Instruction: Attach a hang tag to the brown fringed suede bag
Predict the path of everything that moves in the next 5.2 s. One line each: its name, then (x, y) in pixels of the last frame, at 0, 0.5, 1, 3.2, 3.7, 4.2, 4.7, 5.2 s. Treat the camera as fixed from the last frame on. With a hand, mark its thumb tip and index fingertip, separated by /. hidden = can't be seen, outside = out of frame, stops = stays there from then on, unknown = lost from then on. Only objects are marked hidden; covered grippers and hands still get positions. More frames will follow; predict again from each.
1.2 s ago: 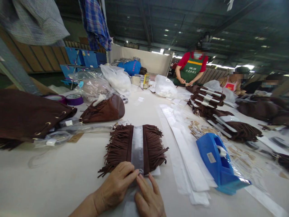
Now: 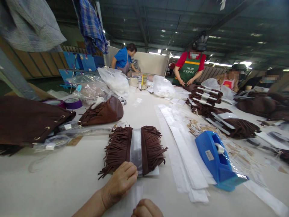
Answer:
white translucent wrapping strip: (136, 157) (136, 153) (136, 149) hidden hidden hidden (136, 143) (137, 144)
piece of clear tape: hidden hidden hidden (240, 168) (243, 195) (185, 165) (137, 141) (135, 143)
left hand: (137, 177)/(139, 176) (131, 171)/(130, 159) (134, 167)/(138, 164) unknown

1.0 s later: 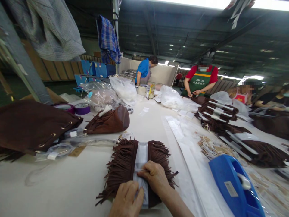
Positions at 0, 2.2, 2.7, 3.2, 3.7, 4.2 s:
white translucent wrapping strip: (142, 169) hidden hidden hidden (142, 162) (142, 162)
piece of clear tape: hidden outside outside (202, 203) (145, 162) (141, 161)
right hand: (139, 173)/(143, 176) outside outside outside (147, 167)/(152, 169) (142, 162)/(144, 162)

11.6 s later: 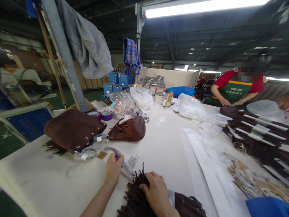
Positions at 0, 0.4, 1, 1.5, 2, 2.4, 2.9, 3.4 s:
brown fringed suede bag: (163, 204) (162, 197) (153, 191) stops
white translucent wrapping strip: (171, 198) (165, 194) (162, 191) (159, 187) stops
plastic-wrapped bag strap: (118, 154) (118, 157) (134, 144) (144, 151) (149, 150) (149, 152) (147, 161) (146, 163)
left hand: (123, 155)/(120, 159) (123, 157)/(120, 160) (131, 156)/(134, 150) (135, 156)/(138, 152) (146, 162)/(145, 153) (142, 159)/(146, 156) (144, 161)/(147, 161) (144, 157)/(145, 161)
right hand: (143, 186)/(143, 181) (134, 201)/(135, 195) (152, 155)/(145, 145) (154, 155)/(152, 155) (152, 151)/(151, 148) (150, 155)/(151, 146) (151, 163)/(148, 161) (145, 164)/(145, 159)

